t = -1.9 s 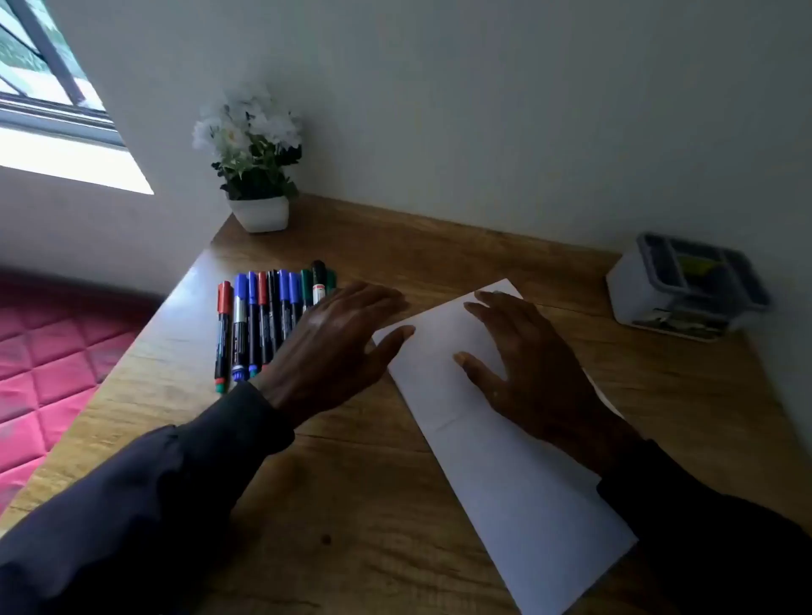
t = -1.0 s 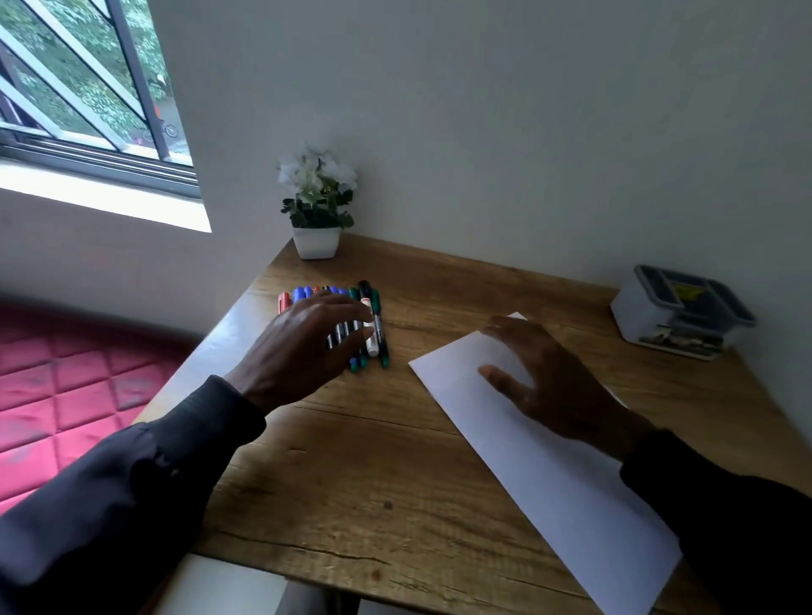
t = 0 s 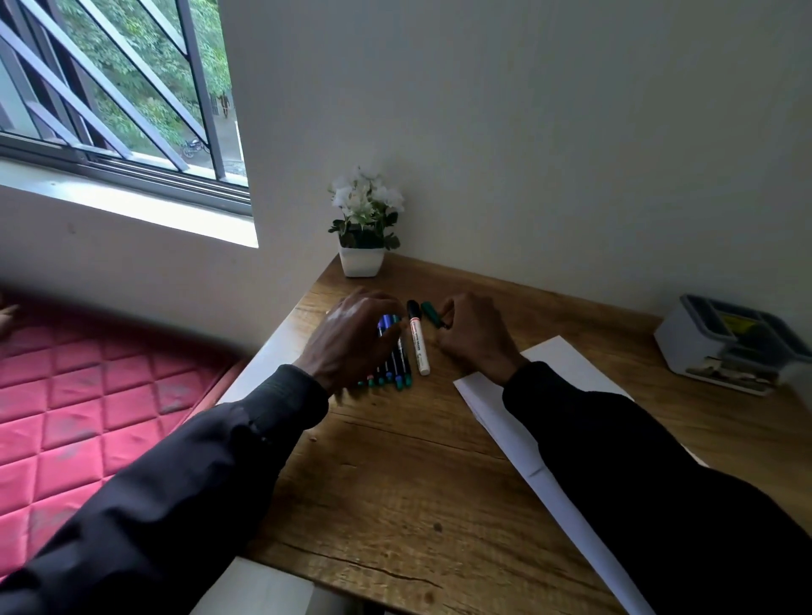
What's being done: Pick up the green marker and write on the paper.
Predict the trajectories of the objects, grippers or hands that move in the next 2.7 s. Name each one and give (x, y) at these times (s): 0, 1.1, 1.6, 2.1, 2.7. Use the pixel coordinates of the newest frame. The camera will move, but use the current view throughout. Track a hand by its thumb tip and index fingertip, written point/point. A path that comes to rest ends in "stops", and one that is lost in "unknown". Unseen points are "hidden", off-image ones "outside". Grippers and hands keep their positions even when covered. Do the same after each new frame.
green marker: (441, 325) (537, 320) (590, 380) (580, 387) (564, 426)
green marker cap: (430, 312) (511, 309) (490, 343) (482, 339) (482, 339)
white sheet of paper: (533, 450) (533, 450) (533, 450) (533, 450) (611, 473)
left hand: (405, 325)/(407, 312) (513, 310)/(517, 303) (487, 336)/(484, 332) (469, 338)/(479, 334) (472, 391)/(490, 382)
right hand: (444, 331)/(442, 325) (527, 317)/(546, 344) (599, 358)/(566, 350) (550, 367)/(540, 364) (531, 422)/(525, 388)

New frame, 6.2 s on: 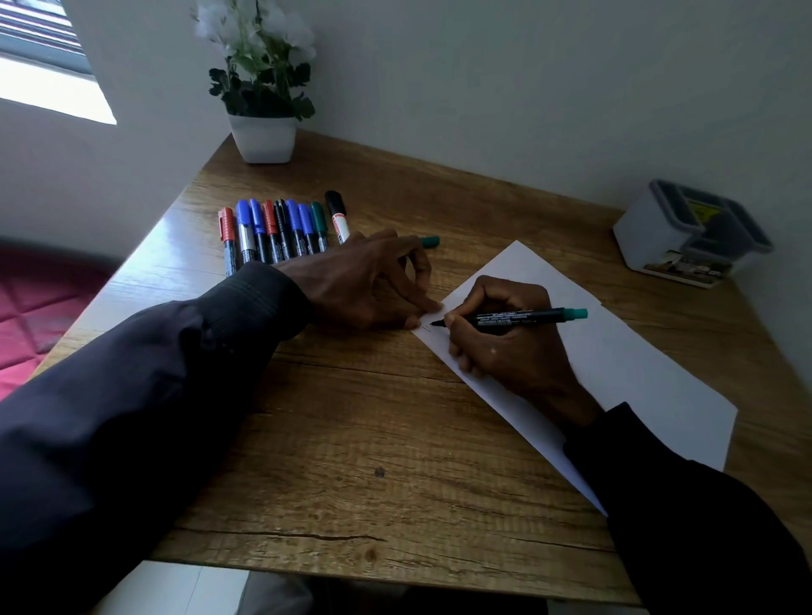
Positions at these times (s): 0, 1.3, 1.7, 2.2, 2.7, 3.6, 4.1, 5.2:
green marker: (510, 318) (510, 317) (511, 316) (512, 315) (523, 310) (519, 305) (520, 302) (536, 291)
right hand: (444, 313)/(449, 319) (446, 312)/(452, 321) (449, 308)/(451, 320) (451, 307)/(455, 316) (461, 300)/(462, 301) (455, 303)/(457, 306) (457, 303)/(460, 309) (477, 288)/(474, 297)

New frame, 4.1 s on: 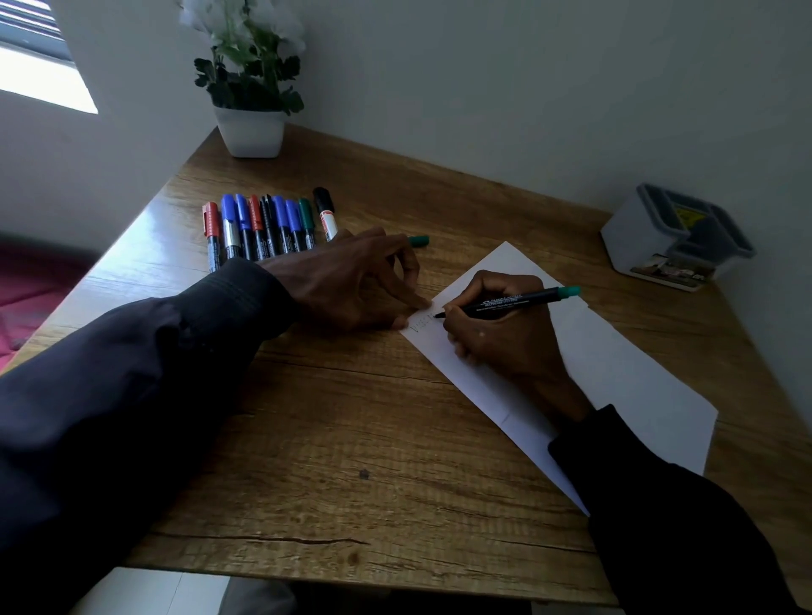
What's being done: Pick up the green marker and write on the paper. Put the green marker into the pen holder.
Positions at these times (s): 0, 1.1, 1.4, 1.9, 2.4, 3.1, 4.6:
green marker: (509, 303) (525, 292) (520, 293) (554, 267) (536, 262) (554, 264) (489, 206)
green marker cap: (419, 241) (419, 241) (419, 241) (419, 241) (423, 244) (469, 233) (460, 189)
left hand: (406, 316)/(420, 272) (408, 317)/(417, 274) (407, 313)/(420, 269) (398, 245)/(402, 219) (406, 241)/(411, 232) (434, 232)/(456, 219) (383, 197)/(388, 182)
right hand: (446, 304)/(449, 309) (466, 289)/(462, 297) (463, 288)/(460, 297) (517, 248)/(489, 252) (552, 253)/(521, 244) (568, 267)/(557, 260) (493, 212)/(492, 210)

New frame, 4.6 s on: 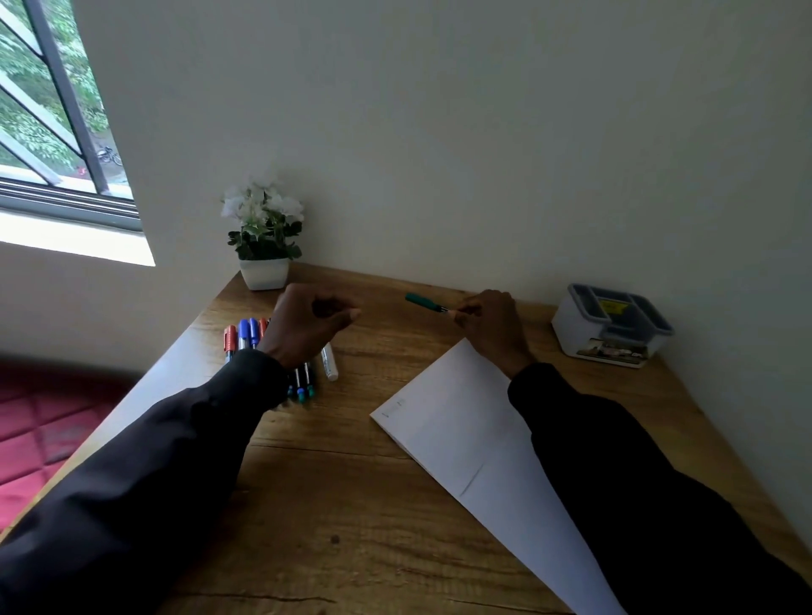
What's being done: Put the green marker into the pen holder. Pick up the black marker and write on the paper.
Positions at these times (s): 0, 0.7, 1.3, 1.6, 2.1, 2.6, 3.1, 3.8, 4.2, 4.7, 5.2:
green marker: (447, 311) (476, 304) (613, 266) (616, 260) (593, 284) stops
green marker cap: (420, 301) (452, 287) (640, 238) (647, 234) (605, 270) stops
black marker with white barrel: (327, 356) (327, 356) (327, 356) (327, 356) (327, 356) (327, 356) (327, 356) (313, 340) (369, 328) (482, 328) (499, 322)
black marker cap: (318, 315) (318, 315) (318, 315) (318, 315) (318, 315) hidden hidden (314, 321) (348, 323) (421, 323) (435, 326)
left hand: (355, 313)/(359, 302) (373, 319)/(379, 308) (456, 300)/(458, 291) (447, 302)/(449, 292) (441, 304)/(445, 294) (419, 302)/(424, 291) (346, 319)/(348, 308) (294, 330)/(295, 318) (335, 324)/(336, 293) (418, 329)/(426, 318) (436, 332)/(441, 328)
right hand: (451, 315)/(451, 313) (481, 310)/(482, 321) (603, 268)/(608, 278) (609, 263)/(612, 268) (583, 284)/(597, 288) (607, 263)/(616, 265) (454, 316)/(456, 316) (333, 357)/(343, 349) (394, 331)/(391, 317) (456, 306)/(439, 319) (464, 309)/(445, 323)

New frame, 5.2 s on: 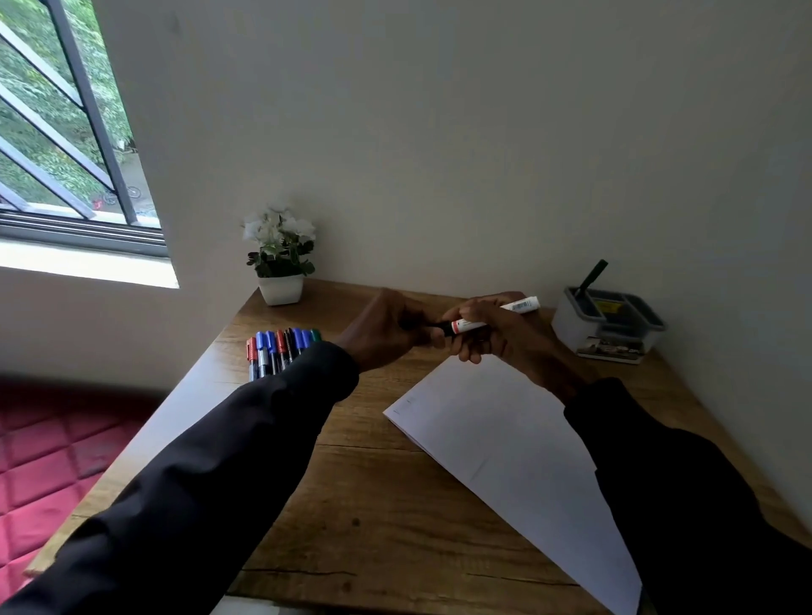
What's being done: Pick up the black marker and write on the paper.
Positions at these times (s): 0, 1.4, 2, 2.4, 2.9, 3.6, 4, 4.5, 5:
black marker with white barrel: (490, 316) (482, 347) (469, 364) (461, 374) (456, 377) (446, 375) (453, 377) stops
black marker cap: (439, 328) (398, 339) stops
left hand: (440, 333)/(444, 330) (408, 341)/(405, 339) (397, 379)/(409, 372) (399, 394)/(410, 375) (397, 390)/(405, 366) stops
right hand: (464, 311)/(448, 325) (455, 350)/(448, 355) (438, 371)/(440, 375) (433, 380)/(435, 382) (427, 381)/(432, 386) (421, 380)/(423, 385) (427, 384)/(431, 385) stops

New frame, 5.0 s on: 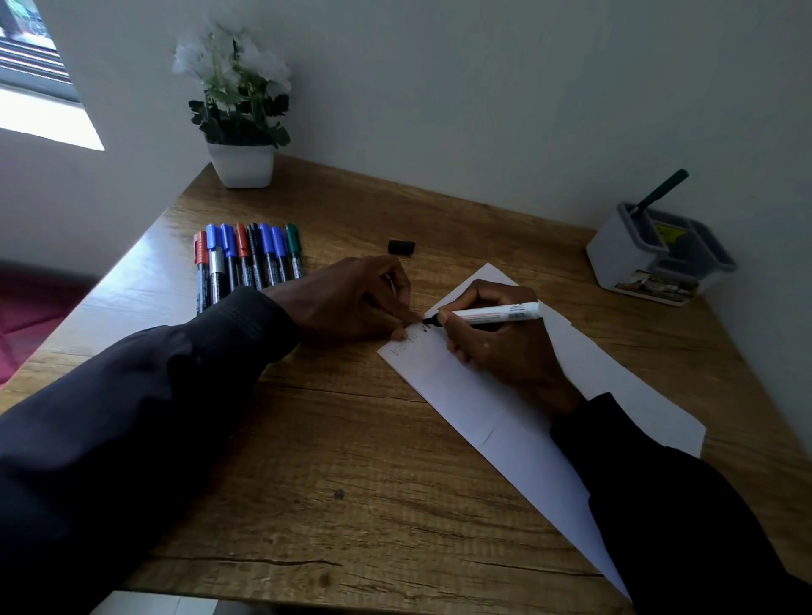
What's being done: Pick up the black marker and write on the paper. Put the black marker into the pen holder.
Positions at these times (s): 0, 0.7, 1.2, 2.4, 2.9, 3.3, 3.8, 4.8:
black marker with white barrel: (483, 314) (492, 311) (497, 311) (498, 307) (498, 305) (506, 303) (525, 291) (532, 274)
left hand: (402, 325)/(412, 291) (401, 325)/(412, 292) (402, 326)/(411, 293) (403, 325)/(413, 291) (401, 325)/(411, 291) (402, 324)/(410, 292) (403, 325)/(414, 295) (398, 258)/(398, 245)
right hand: (441, 312)/(446, 317) (447, 308)/(451, 314) (449, 307)/(456, 315) (453, 303)/(458, 311) (456, 297)/(459, 308) (463, 300)/(465, 317) (484, 284)/(484, 289) (544, 275)/(530, 266)

